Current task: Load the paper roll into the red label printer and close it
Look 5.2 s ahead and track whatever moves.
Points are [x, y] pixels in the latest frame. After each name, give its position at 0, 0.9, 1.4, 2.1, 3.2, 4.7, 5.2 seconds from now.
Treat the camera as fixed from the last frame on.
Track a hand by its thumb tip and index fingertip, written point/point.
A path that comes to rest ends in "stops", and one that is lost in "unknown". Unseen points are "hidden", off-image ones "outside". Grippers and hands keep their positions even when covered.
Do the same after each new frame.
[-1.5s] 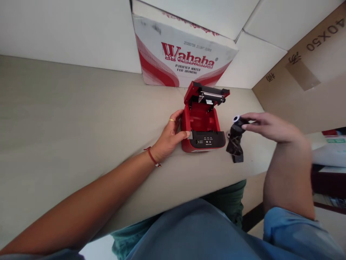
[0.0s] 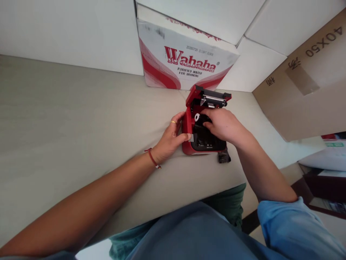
black paper roll with white core: [202, 119] [204, 124] [204, 124] hidden hidden [203, 128] [237, 127]
left hand: [191, 136]/[187, 113] [191, 141]/[191, 122] [199, 154]/[216, 150] [198, 154]/[215, 152] [192, 137]/[184, 111] [191, 136]/[187, 117] [191, 136]/[187, 116]
right hand: [206, 123]/[198, 116] [212, 164]/[202, 152] [244, 112]/[233, 98] [224, 132]/[210, 129] [221, 150]/[207, 146] [207, 127]/[200, 121] [235, 134]/[230, 127]

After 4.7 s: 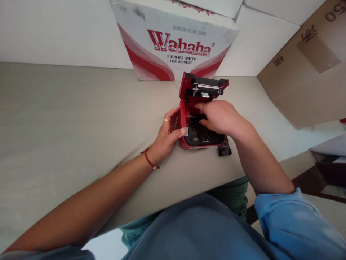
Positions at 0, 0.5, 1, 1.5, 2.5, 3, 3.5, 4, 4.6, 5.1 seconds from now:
black paper roll with white core: [198, 121] [234, 117] [233, 135] [240, 133] stops
black paper roll with white core: [224, 147] [224, 147] [224, 147] [216, 137] [197, 118] stops
left hand: [184, 131]/[181, 110] [185, 130]/[180, 109] [184, 130]/[180, 109] [184, 130]/[181, 109] [185, 130]/[181, 109] [196, 149]/[206, 140] [197, 148]/[214, 145] [198, 147]/[214, 146] [196, 149]/[215, 149] [181, 133]/[194, 116]
right hand: [203, 119]/[196, 113] [234, 126]/[228, 118] [226, 126]/[218, 120] unknown

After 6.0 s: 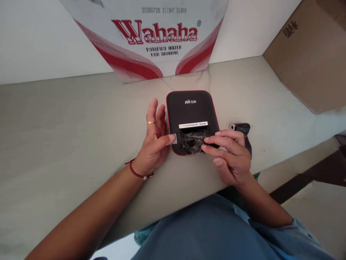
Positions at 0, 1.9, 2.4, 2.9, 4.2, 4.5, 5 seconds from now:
black paper roll with white core: [240, 129] [239, 131] [266, 140] [188, 116] [185, 122] stops
left hand: [176, 138]/[157, 99] [169, 127]/[166, 109] [169, 126]/[168, 111] [169, 125]/[168, 111] [192, 156]/[200, 154] [192, 156]/[201, 155] [191, 159]/[200, 154]
right hand: [216, 159]/[199, 148] [237, 124]/[232, 114] [246, 138]/[241, 126] [198, 117]/[192, 111] [238, 94]/[228, 81] [235, 64]/[209, 64] [216, 129]/[201, 127]

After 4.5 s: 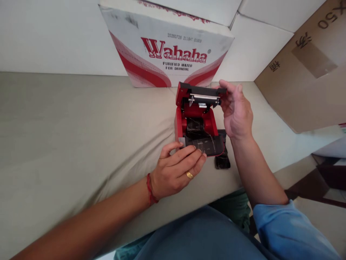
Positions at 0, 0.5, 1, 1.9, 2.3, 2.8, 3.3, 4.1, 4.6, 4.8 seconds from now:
black paper roll with white core: [195, 126] [195, 126] [195, 126] [195, 126] [195, 126] [195, 126] [241, 137] [238, 137] [234, 137] [234, 137]
black paper roll with white core: [222, 139] [222, 139] [222, 139] [222, 139] [222, 139] [222, 139] [222, 139] [235, 141] [195, 122] [194, 124]
left hand: [197, 160]/[206, 159] [197, 162]/[208, 157] [180, 138]/[191, 123] [182, 139]/[173, 105] [183, 144]/[173, 109] [175, 130]/[176, 113] [176, 129]/[178, 115] [176, 127]/[177, 116] [181, 133]/[177, 117] [181, 133]/[177, 117]
right hand: [239, 86]/[217, 83] [221, 136]/[207, 134] [222, 134]/[207, 132] [218, 159]/[205, 154] [205, 126]/[197, 127] [200, 129]/[197, 124] [242, 137]/[241, 133] [244, 148]/[227, 139] [200, 124]/[192, 118] [198, 126]/[189, 119]

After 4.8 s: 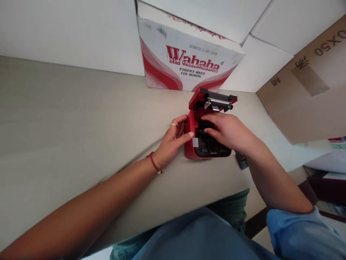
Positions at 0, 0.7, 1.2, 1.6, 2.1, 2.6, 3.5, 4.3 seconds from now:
black paper roll with white core: [204, 126] [207, 127] [207, 127] hidden hidden hidden [202, 128] [242, 137]
left hand: [194, 133]/[189, 118] [199, 151]/[206, 139] [203, 159]/[224, 158] [206, 160]/[226, 159] [205, 161]/[223, 157] [195, 142]/[188, 110] [195, 143]/[190, 111] [195, 141]/[191, 112]
right hand: [207, 129]/[200, 122] [213, 167]/[211, 147] [252, 106]/[240, 95] [248, 119]/[225, 115] [232, 136]/[217, 134] [241, 148]/[217, 142] [212, 124]/[206, 125] [241, 139]/[236, 134]

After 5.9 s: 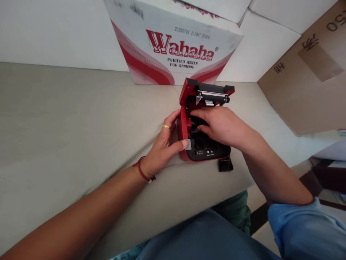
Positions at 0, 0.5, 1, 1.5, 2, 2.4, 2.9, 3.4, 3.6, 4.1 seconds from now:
right hand: [201, 124]/[190, 118] [216, 166]/[204, 157] [245, 134]/[232, 128] [254, 93]/[223, 95] [230, 134]/[218, 132] [232, 132]/[217, 134] [231, 130]/[216, 135] [226, 161]/[209, 156] [225, 162]/[210, 155] [217, 127]/[208, 131]

